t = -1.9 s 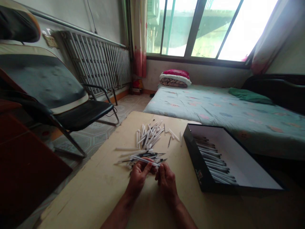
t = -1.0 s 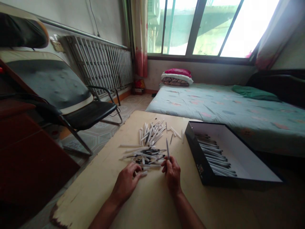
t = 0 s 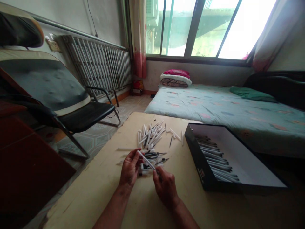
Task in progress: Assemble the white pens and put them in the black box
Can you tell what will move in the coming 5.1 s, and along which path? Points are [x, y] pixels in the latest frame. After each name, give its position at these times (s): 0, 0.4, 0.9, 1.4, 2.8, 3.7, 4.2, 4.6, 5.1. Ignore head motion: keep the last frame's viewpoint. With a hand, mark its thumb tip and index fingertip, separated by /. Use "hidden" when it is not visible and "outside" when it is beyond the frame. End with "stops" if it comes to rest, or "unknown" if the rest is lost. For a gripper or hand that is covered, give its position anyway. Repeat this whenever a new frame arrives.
white pen: [149, 163] [150, 163] [149, 165] hidden [207, 135] hidden hidden hidden hidden
white pen: hidden hidden hidden hidden hidden hidden [162, 145] [171, 153] [170, 156]
left hand: [140, 153]/[140, 149] [143, 154]/[144, 153] [144, 155]/[145, 155] [132, 152]/[132, 148] [128, 152]/[128, 150] [126, 152]/[127, 150] [128, 153]/[129, 151] [143, 157]/[143, 155] [157, 146]/[157, 145]

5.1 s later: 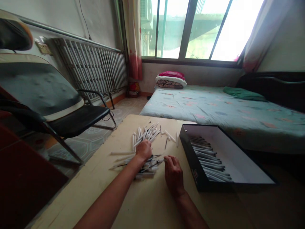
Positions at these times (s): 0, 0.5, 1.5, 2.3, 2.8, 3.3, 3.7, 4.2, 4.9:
white pen: [164, 158] [164, 161] [160, 161] [163, 158] [152, 165] [149, 158] [139, 158] stops
black ink refill: hidden hidden [144, 171] [144, 169] [151, 169] [150, 162] [152, 160] [146, 170] [150, 169]
left hand: [152, 149]/[152, 148] [146, 135]/[146, 135] [143, 168]/[146, 168] [145, 161]/[146, 160] [153, 172]/[153, 172] [146, 158]/[145, 157] [140, 158]/[139, 155] [133, 157]/[133, 150] [133, 157]/[135, 154]
right hand: [168, 162]/[163, 159] [168, 161]/[164, 157] [162, 167]/[156, 161] [166, 163]/[162, 158] [158, 171]/[152, 169] [151, 177]/[150, 180] [158, 170]/[155, 171] [154, 179]/[152, 180] [157, 176]/[155, 176]

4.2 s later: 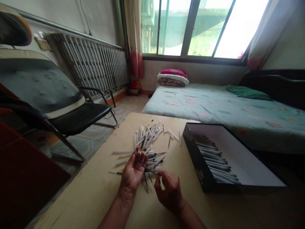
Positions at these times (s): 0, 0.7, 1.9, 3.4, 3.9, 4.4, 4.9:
white pen: [139, 158] [142, 159] [140, 160] [143, 159] stops
small black pen tip: hidden hidden [164, 160] [158, 164] [159, 164] [160, 166] hidden
left hand: [136, 156]/[136, 149] [137, 156]/[138, 153] [139, 159]/[138, 154] [148, 160]/[148, 158] [150, 161]/[151, 160] stops
right hand: [159, 179]/[156, 180] [162, 176]/[160, 176] [168, 164]/[164, 162] [159, 166]/[160, 164] [162, 166]/[160, 170] [162, 167]/[160, 173] [161, 167]/[158, 168]

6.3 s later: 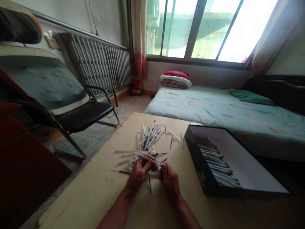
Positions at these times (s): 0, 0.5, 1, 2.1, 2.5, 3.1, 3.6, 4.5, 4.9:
white pen: [148, 159] [149, 160] [137, 155] [138, 157] [143, 161] [146, 162] [148, 166] [151, 170] [154, 170]
translucent pen cap: hidden hidden hidden [165, 167] [165, 164] [162, 163] [159, 168] [159, 170] [159, 171]
left hand: [153, 161]/[153, 160] [153, 161]/[153, 160] [140, 153]/[142, 155] [140, 166]/[142, 162] [141, 166]/[146, 158] [142, 166]/[147, 160] [145, 169]/[148, 164] [148, 170]/[150, 169] [149, 171]/[151, 169]
right hand: [164, 166]/[160, 172] [163, 167]/[161, 175] [166, 167]/[163, 166] [166, 172]/[163, 172] [167, 167]/[167, 166] [163, 168]/[161, 164] [161, 170]/[160, 167] [160, 169]/[159, 175] [161, 168]/[159, 175]

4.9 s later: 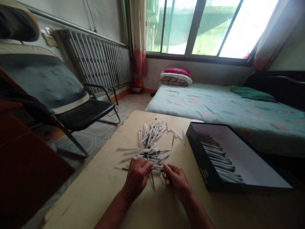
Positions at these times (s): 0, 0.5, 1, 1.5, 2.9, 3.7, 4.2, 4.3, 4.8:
white pen: [156, 167] [159, 160] [218, 129] [204, 137] hidden hidden hidden hidden hidden
white pen: hidden hidden hidden hidden [158, 140] [140, 160] stops
black ink refill: hidden hidden hidden hidden hidden [161, 164] [170, 166] [170, 169] [166, 171]
left hand: [152, 168]/[154, 166] [150, 167]/[154, 158] [137, 157]/[137, 150] [137, 157]/[137, 152] [135, 158]/[137, 153] [141, 156]/[142, 158] stops
right hand: [163, 165]/[162, 172] [165, 162]/[163, 160] [218, 128]/[215, 128] [203, 139]/[201, 141] [165, 141]/[159, 140] [161, 166]/[160, 167] [166, 166]/[164, 167] [165, 167]/[162, 168] [160, 170]/[158, 170]

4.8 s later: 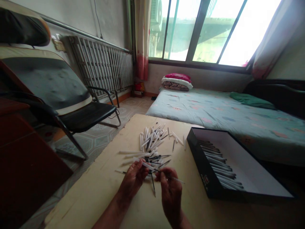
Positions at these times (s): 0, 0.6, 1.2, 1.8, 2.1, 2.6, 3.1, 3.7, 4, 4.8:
black ink refill: [168, 176] [158, 170] hidden hidden hidden hidden hidden hidden hidden hidden
small black pen tip: hidden hidden hidden [162, 155] [163, 161] [161, 166] [160, 167] [161, 168] hidden hidden
left hand: [143, 162]/[143, 161] [138, 161]/[140, 159] [136, 160]/[137, 158] [138, 159]/[138, 157] [142, 160]/[142, 158] [147, 162]/[146, 160] [148, 163]/[147, 161] stops
right hand: [163, 174]/[160, 174] [164, 174]/[162, 173] [165, 154]/[162, 157] [164, 155]/[160, 153] [164, 163]/[163, 161] [161, 170]/[161, 167] [161, 169]/[160, 167] [162, 169]/[160, 169] [163, 168]/[161, 176] [161, 169]/[159, 174]

